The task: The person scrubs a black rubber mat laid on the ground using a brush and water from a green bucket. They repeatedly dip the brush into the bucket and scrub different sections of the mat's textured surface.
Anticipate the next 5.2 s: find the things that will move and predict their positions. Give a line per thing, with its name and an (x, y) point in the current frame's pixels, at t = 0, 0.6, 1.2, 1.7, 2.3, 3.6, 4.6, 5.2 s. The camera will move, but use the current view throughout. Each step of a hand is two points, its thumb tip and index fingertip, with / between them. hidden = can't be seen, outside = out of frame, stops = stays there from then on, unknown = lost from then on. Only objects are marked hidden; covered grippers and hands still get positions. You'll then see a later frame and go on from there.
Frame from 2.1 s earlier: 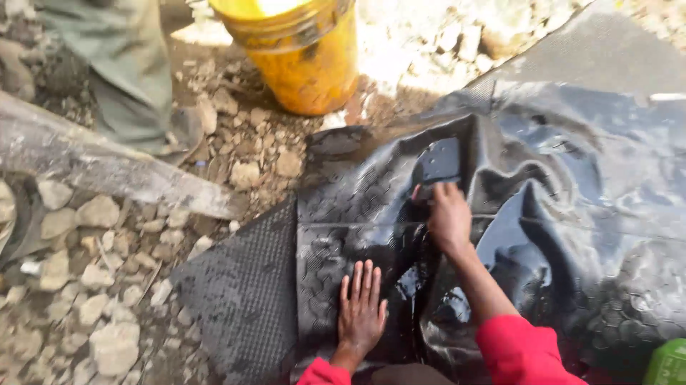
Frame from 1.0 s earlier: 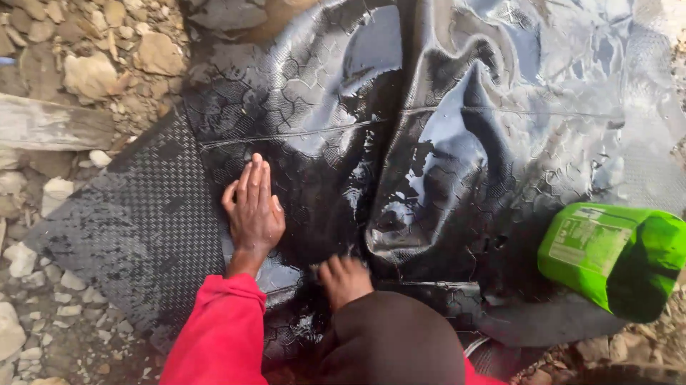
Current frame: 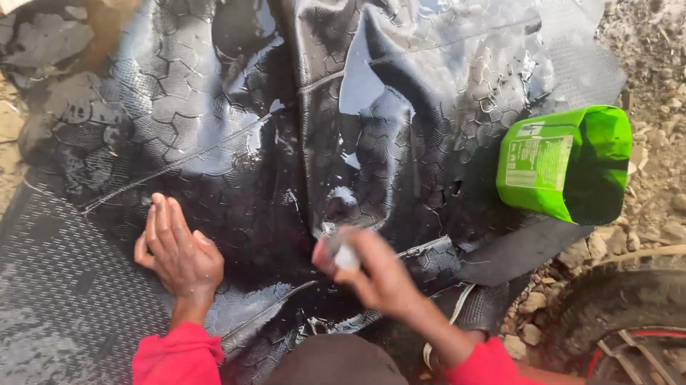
small scrub brush: (337, 253) (327, 174) (405, 244) (399, 260) (394, 214) hidden (345, 206) (383, 216)
left hand: (195, 232)/(171, 200) (194, 231)/(170, 201) (198, 230)/(176, 200) (194, 227)/(177, 198) (198, 231)/(179, 202) (213, 239)/(186, 210) (308, 219)/(310, 217) (318, 225)/(303, 227)
right hand: (341, 268)/(340, 242) (323, 183)/(325, 156) (399, 227)/(406, 204) (393, 239)/(400, 221) (392, 204)/(400, 189) (567, 171)/(587, 149) (341, 213)/(352, 196) (384, 218)/(389, 206)

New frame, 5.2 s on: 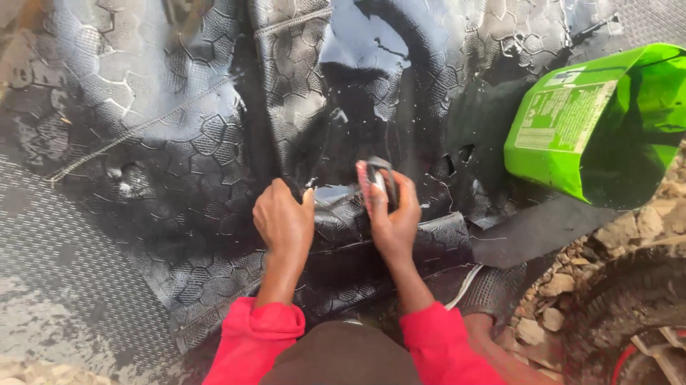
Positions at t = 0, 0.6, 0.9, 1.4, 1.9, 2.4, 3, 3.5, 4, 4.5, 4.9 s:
small scrub brush: (376, 185) (379, 61) (341, 195) (343, 230) (295, 178) (325, 203) (314, 209) (312, 157) (317, 187) (300, 213) (304, 158)
black rubber mat with hexagon pattern: (327, 80) (331, 82) (339, 75) (325, 83) (325, 89) (321, 81) (321, 79) (311, 88) (312, 84) (320, 71) (314, 80)
left hand: (307, 194)/(291, 196) (303, 183)/(299, 189) (303, 185)/(303, 193) (303, 182)/(306, 180) (300, 187)/(304, 185) (299, 185)/(305, 188) (301, 183)/(308, 194) (295, 181)/(300, 189) (300, 184)/(307, 192) (298, 182)/(306, 189) (297, 184)/(308, 177)
right hand: (376, 187)/(384, 173) (372, 79)/(390, 55) (322, 192)/(337, 171) (327, 216)/(342, 203) (290, 179)/(308, 168) (318, 202)/(335, 186) (307, 205)/(320, 181) (302, 173)/(312, 148) (312, 187)/(324, 163) (292, 201)/(304, 177) (305, 154)/(331, 125)

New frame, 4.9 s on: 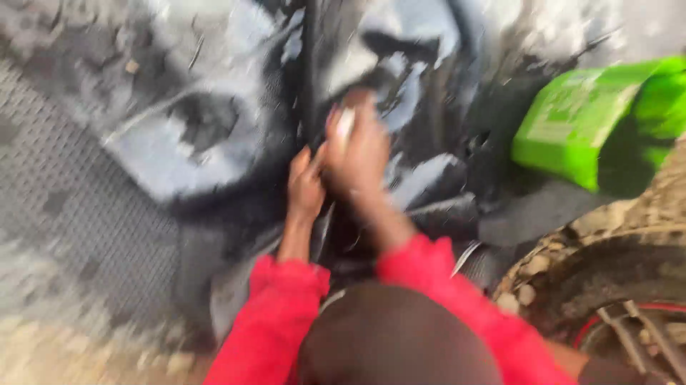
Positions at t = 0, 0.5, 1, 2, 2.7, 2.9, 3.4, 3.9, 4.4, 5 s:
small scrub brush: (343, 123) (362, 124) (387, 212) (373, 106) (392, 79) (412, 104) (404, 136) (389, 157) (387, 159) (371, 159)
black rubber mat with hexagon pattern: (364, 43) (379, 43) (375, 42) (374, 49) (372, 54) (378, 42) (378, 42) (375, 46) (370, 47) (369, 46)
left hand: (333, 150)/(342, 144) (333, 149)/(341, 146) (330, 155)/(337, 164) (345, 147)/(343, 151) (342, 153)/(337, 153) (343, 150)/(341, 145) (342, 147)/(340, 148) (340, 147)/(336, 152) stops
right hand: (346, 118)/(375, 92) (363, 129)/(371, 103) (375, 205)/(380, 189) (370, 120)/(373, 109) (382, 76)/(389, 68) (428, 91)/(439, 81) (401, 166)/(397, 126) (374, 165)/(386, 153) (379, 175)/(389, 154) (360, 167)/(375, 163)

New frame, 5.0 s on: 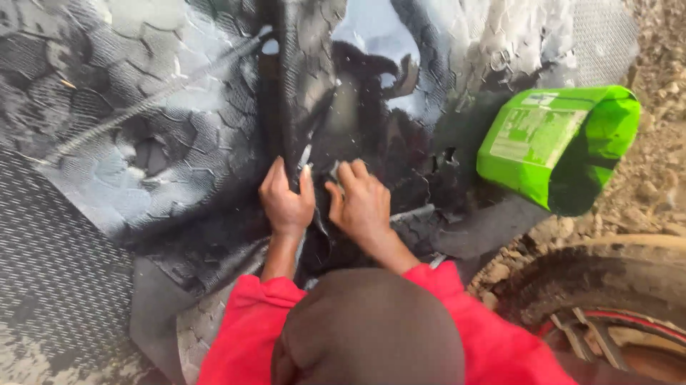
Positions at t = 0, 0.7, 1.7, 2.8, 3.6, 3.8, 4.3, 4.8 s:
small scrub brush: (337, 174) (343, 130) (332, 168) (322, 169) (356, 100) (336, 180) (347, 57) (374, 57)
black rubber mat with hexagon pattern: (332, 59) (335, 67) (333, 62) (329, 52) (328, 73) (329, 63) (323, 55) (324, 52)
left hand: (306, 167)/(299, 167) (310, 164)/(303, 159) (299, 163)/(287, 152) (299, 163)/(285, 149) (296, 164)/(286, 156) (296, 159)/(287, 155) stops
right hand: (325, 183)/(341, 179) (338, 151)/(347, 137) (323, 187)/(332, 175) (319, 185)/(325, 168) (348, 128)/(357, 104) (329, 182)/(335, 165) (345, 73)/(352, 55) (353, 72)/(371, 51)

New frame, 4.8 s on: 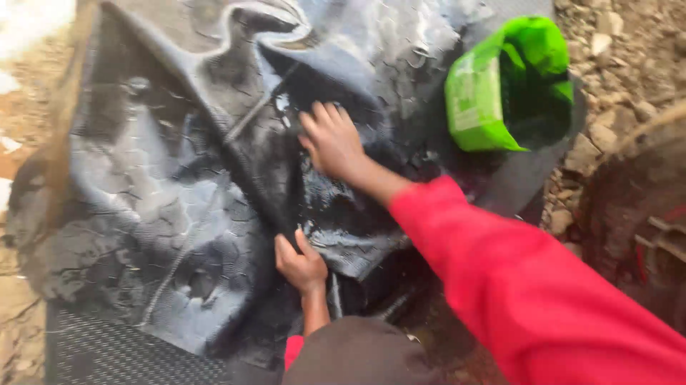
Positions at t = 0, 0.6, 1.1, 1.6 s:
small scrub brush: (311, 126) (516, 155) (554, 102) hidden
black rubber mat with hexagon pattern: (279, 144) (291, 133) (272, 150) (281, 156)
green plastic bucket: (510, 86) (510, 86) (501, 121) (460, 149)
left hand: (297, 232)/(293, 236) (293, 230)/(288, 234) (277, 289)/(269, 305) (275, 254)/(247, 189)
right hand: (304, 146)/(305, 125) (500, 178)/(513, 157) (529, 122)/(555, 104) (427, 140)/(423, 137)

